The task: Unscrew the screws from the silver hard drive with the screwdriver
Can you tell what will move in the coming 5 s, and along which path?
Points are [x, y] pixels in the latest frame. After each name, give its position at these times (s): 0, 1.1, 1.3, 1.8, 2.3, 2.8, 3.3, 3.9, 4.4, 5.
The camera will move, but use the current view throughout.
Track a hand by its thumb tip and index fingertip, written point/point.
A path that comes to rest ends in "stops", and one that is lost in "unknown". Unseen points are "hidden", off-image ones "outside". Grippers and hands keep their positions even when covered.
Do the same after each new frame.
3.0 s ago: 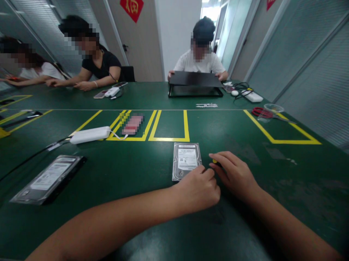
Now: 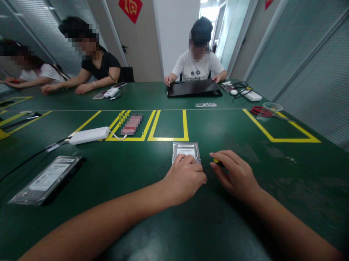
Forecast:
black and yellow screwdriver: [216, 162] [227, 157] [238, 154] [239, 159] [232, 166] [228, 168] [223, 160] [214, 163] [209, 166] [210, 166]
left hand: [205, 180]/[204, 182] [200, 189]/[198, 182] [199, 194]/[198, 183] [196, 191]/[201, 182] stops
right hand: [214, 165]/[209, 156] [221, 159]/[222, 143] [231, 154]/[232, 140] [237, 160]/[238, 148] [230, 167]/[232, 157] [226, 167]/[229, 158] [221, 156]/[219, 149] [216, 164]/[216, 153] [211, 166]/[215, 161] [221, 163]/[219, 162]

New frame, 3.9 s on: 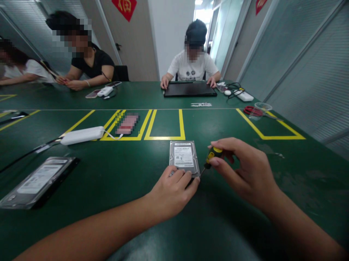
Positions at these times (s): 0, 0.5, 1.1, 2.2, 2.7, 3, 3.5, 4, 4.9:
right hand: [212, 159]/[212, 149] [207, 161]/[211, 157] [216, 158]/[215, 158] [210, 160]/[211, 156] [214, 156]/[209, 156] [216, 156]/[210, 159] [213, 155]/[212, 156] [211, 155]/[212, 154] [218, 155]/[216, 156]

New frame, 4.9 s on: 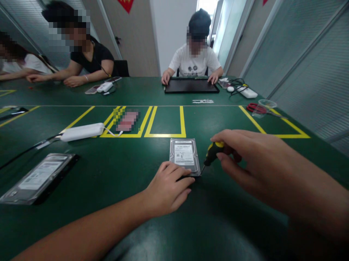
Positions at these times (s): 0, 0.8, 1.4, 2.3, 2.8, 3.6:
right hand: [220, 155]/[218, 155] [219, 154]/[209, 155] [213, 152]/[214, 159] [218, 151]/[209, 145] [210, 149]/[210, 152] [212, 147]/[213, 149]

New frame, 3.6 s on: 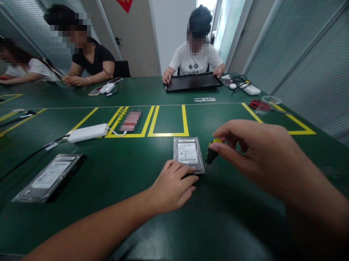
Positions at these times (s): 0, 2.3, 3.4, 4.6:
right hand: [216, 144]/[217, 147] [224, 149]/[214, 147] [215, 151]/[210, 152] [215, 150]/[212, 149]

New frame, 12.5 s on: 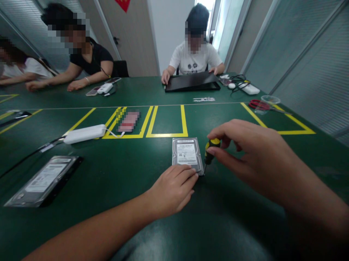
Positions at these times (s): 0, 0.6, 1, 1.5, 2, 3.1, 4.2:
right hand: [214, 148]/[211, 145] [214, 149]/[215, 148] [218, 149]/[214, 150] [225, 150]/[214, 151] [218, 150]/[214, 149] [216, 147]/[216, 150] [222, 148]/[216, 151]

